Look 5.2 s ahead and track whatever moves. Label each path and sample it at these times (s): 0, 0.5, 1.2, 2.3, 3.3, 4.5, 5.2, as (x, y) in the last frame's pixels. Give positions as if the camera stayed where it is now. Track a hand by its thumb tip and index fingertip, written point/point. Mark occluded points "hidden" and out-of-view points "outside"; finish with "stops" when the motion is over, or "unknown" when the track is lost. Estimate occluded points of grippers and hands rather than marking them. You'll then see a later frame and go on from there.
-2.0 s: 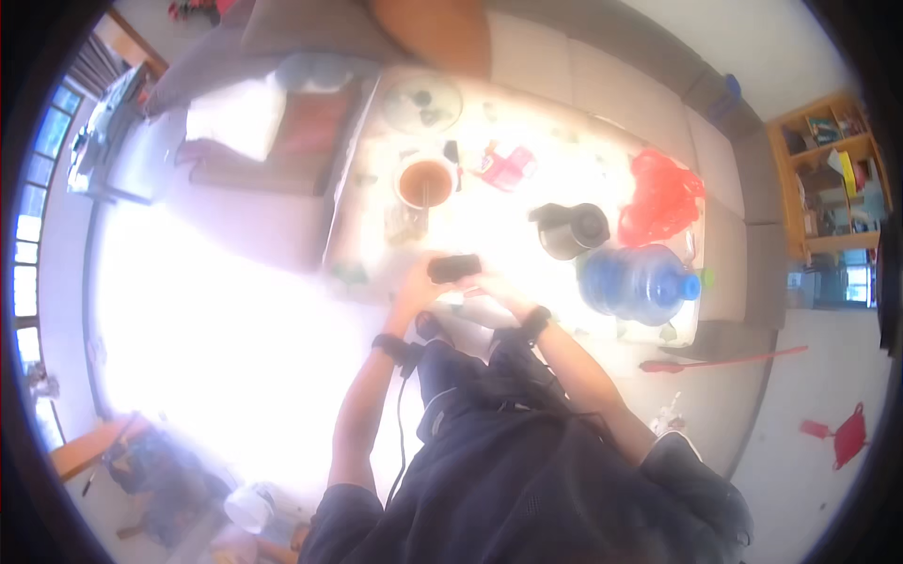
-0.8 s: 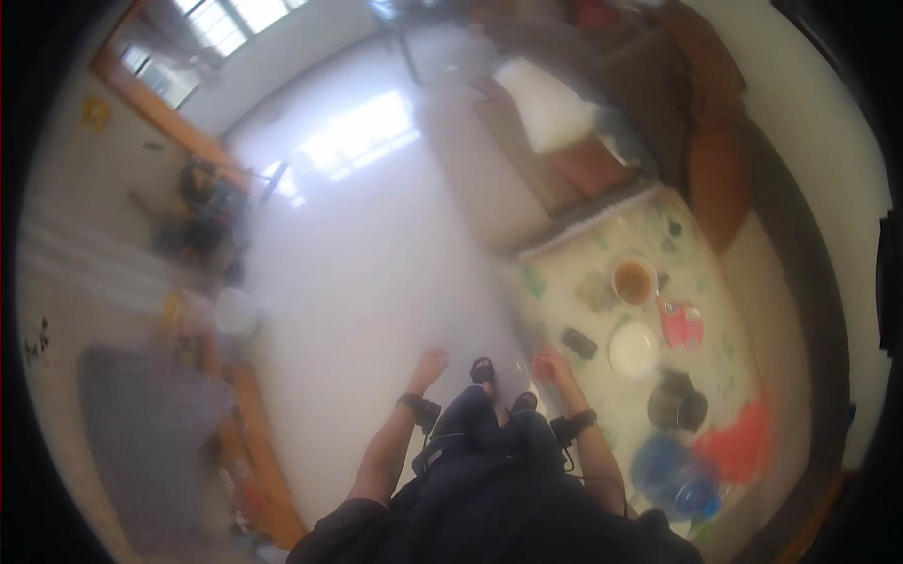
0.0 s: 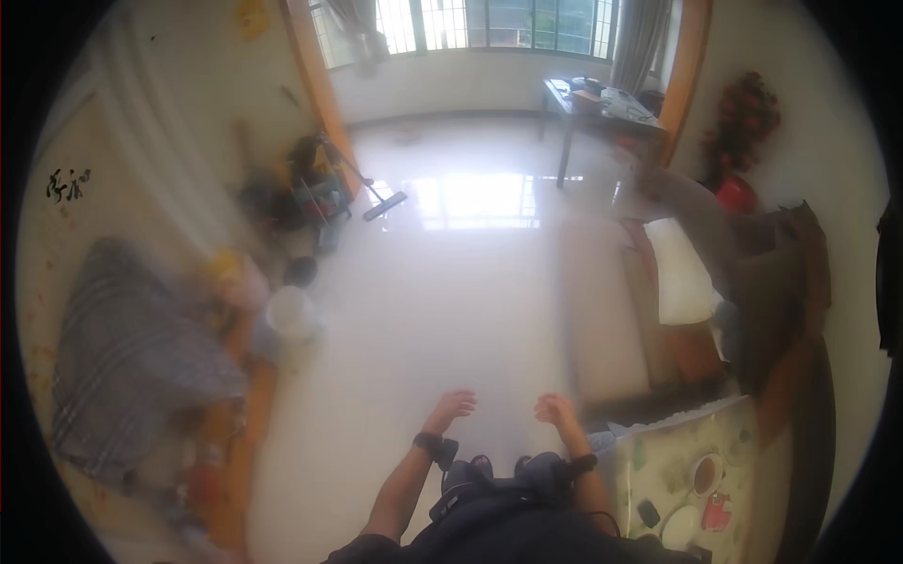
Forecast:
green long-handled dustpan: (327, 235) (327, 235) (327, 235) (327, 235) (327, 235) (340, 235) (358, 253)
left hand: (466, 395)/(473, 391) (435, 347)/(440, 347) (422, 273)/(426, 274) (344, 179)/(347, 179) (307, 183)/(308, 188) (311, 162)/(311, 164) (319, 173)/(315, 181)
right hand: (551, 397)/(541, 396) (513, 306)/(506, 309) (475, 232)/(470, 239) (379, 150)/(377, 156) (317, 158)/(315, 160) (298, 145)/(292, 147) (318, 140)/(316, 144)

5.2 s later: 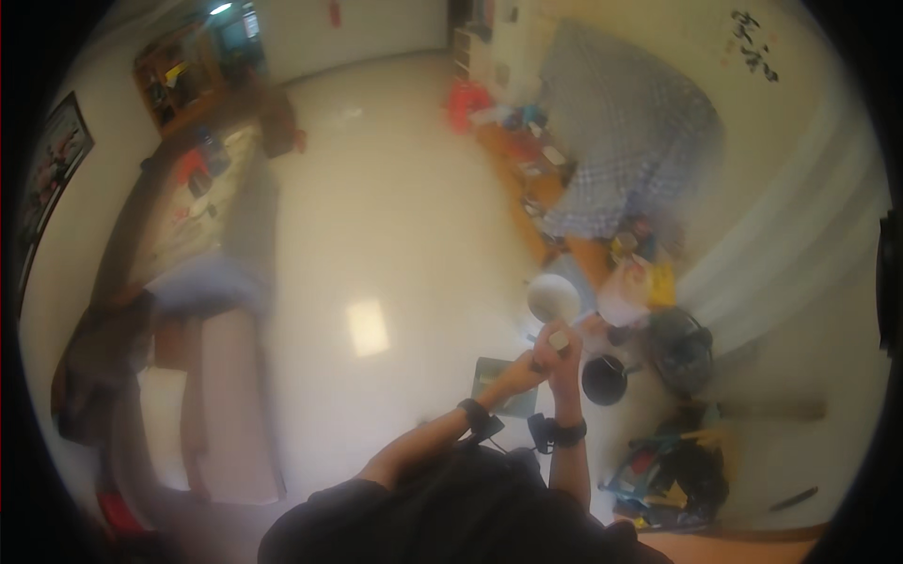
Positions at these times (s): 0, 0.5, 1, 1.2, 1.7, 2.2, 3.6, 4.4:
green long-handled dustpan: (501, 385) (410, 311) (350, 231) (339, 206) (326, 166) (315, 149) (355, 87) (347, 92)
left hand: (554, 366)/(555, 354) (431, 280)/(428, 261) (368, 201)/(365, 191) (349, 174)/(346, 164) (326, 124)/(331, 119) (315, 114)/(317, 111) (342, 78)/(343, 77) (348, 83)/(349, 84)
right hand: (542, 340)/(544, 339) (392, 233)/(389, 249) (320, 158)/(330, 155) (313, 139)/(320, 138) (303, 106)/(307, 106) (298, 94)/(300, 93) (332, 59)/(333, 59) (342, 71)/(342, 70)

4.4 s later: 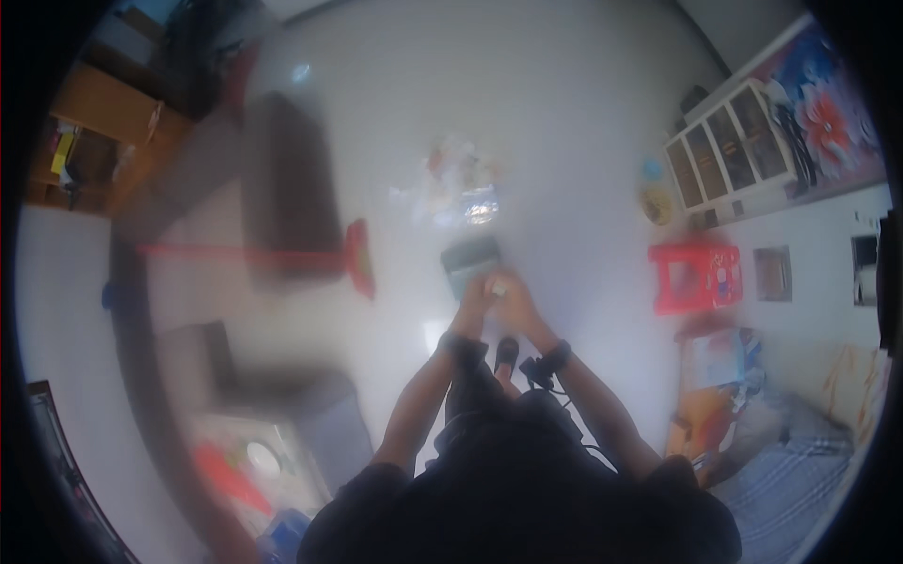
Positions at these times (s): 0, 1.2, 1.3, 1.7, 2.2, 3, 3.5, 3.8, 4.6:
green long-handled dustpan: (473, 265) (455, 227) (459, 228) (474, 235) (513, 273) hidden hidden hidden hidden
left hand: (492, 291)/(490, 275) (467, 265)/(473, 264) (472, 265)/(477, 263) (452, 270)/(462, 277) (531, 303)/(533, 314) (675, 417)/(672, 420) (676, 480)/(671, 482) (668, 506)/(664, 508) (657, 543)/(653, 544)
right hand: (483, 295)/(481, 290) (459, 272)/(460, 264) (463, 273)/(464, 264) (476, 266)/(480, 246) (619, 350)/(618, 340) (641, 516)/(643, 512) (654, 531)/(658, 530) (636, 561)/(638, 559) outside

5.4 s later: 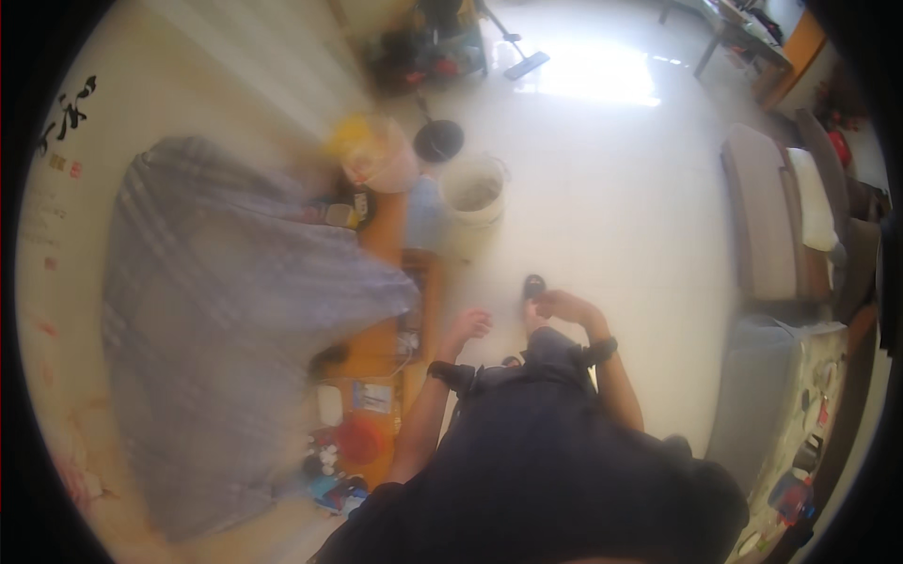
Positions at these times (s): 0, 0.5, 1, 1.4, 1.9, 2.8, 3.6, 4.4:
white plastic bucket: (473, 190) (473, 190) (473, 190) (473, 190) (450, 201) (455, 205) (496, 206) (712, 295)
left hand: (481, 313)/(487, 312) (432, 293)/(435, 294) (443, 248)/(447, 250) (449, 219)/(448, 222) (423, 225)/(414, 222) (420, 206)/(420, 219) (452, 191)/(441, 202) (692, 209)/(692, 204)
right hand: (537, 306)/(531, 302) (514, 206)/(507, 207) (536, 206)/(533, 212) (511, 218)/(512, 223) (482, 194)/(495, 193) (486, 198)/(497, 200) (537, 226)/(541, 242) (706, 370)/(714, 388)

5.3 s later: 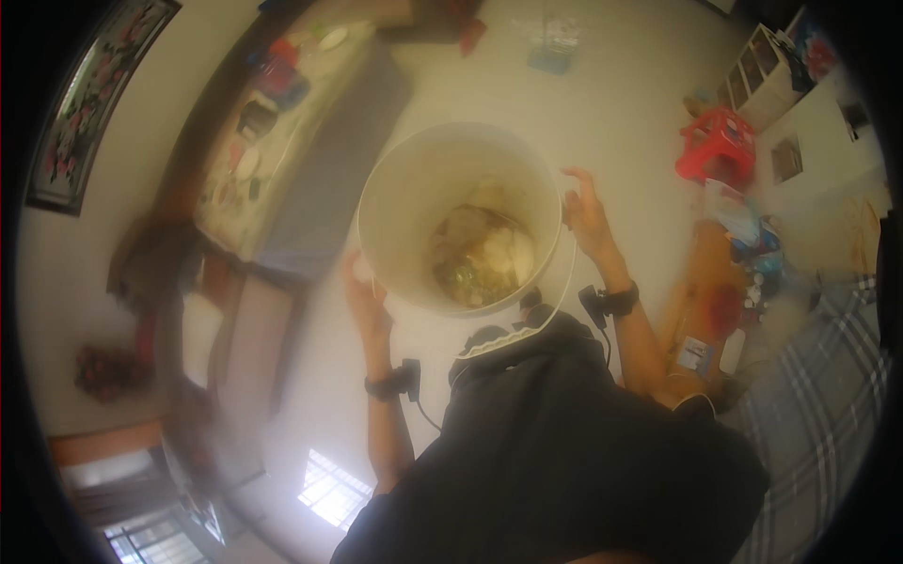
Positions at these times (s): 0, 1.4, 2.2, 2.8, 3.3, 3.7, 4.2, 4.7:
white plastic bucket: (460, 219) outside outside outside outside (631, 26) (608, 35) (623, 37)
left hand: (356, 274)/(358, 250) outside outside outside outside (599, 35)/(600, 38) (595, 43)/(591, 45) (600, 43)/(598, 43)
right hand: (565, 188)/(564, 172) (684, 39)/(687, 34) (709, 13)/(713, 14) (698, 3)/(701, 1) (674, 8)/(675, 9) (654, 46)/(654, 52) (641, 61)/(640, 65) (647, 48)/(644, 43)

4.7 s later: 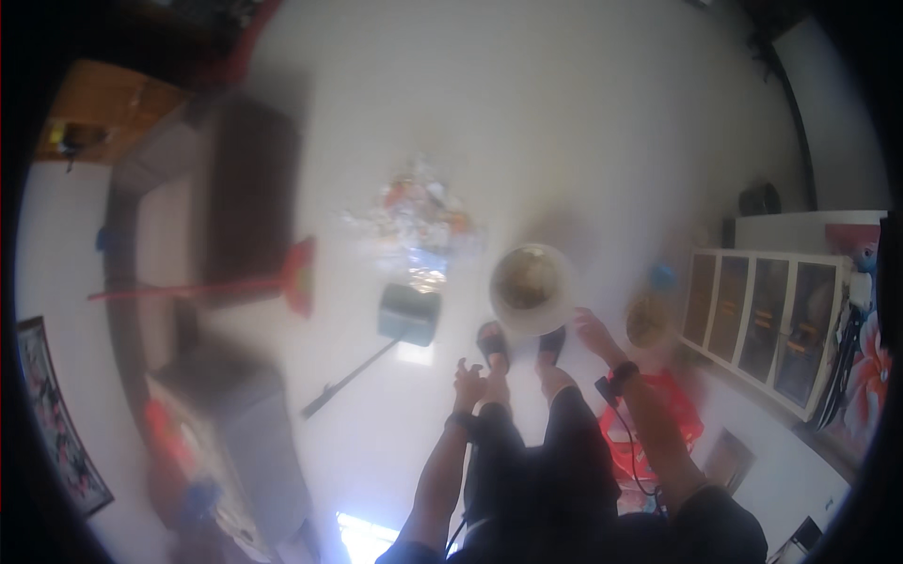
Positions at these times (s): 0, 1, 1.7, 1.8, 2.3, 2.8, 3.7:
left hand: (482, 377)/(480, 363) (413, 503)/(412, 488) (348, 543)/(349, 533) (357, 535)/(360, 524) (308, 529)/(311, 520) (242, 461)/(247, 453) (100, 309)/(102, 297)
right hand: (577, 327)/(573, 307) (467, 484)/(454, 482) outside (365, 563)/(362, 560) (261, 530)/(263, 529) (200, 453)/(201, 452) (127, 315)/(125, 293)

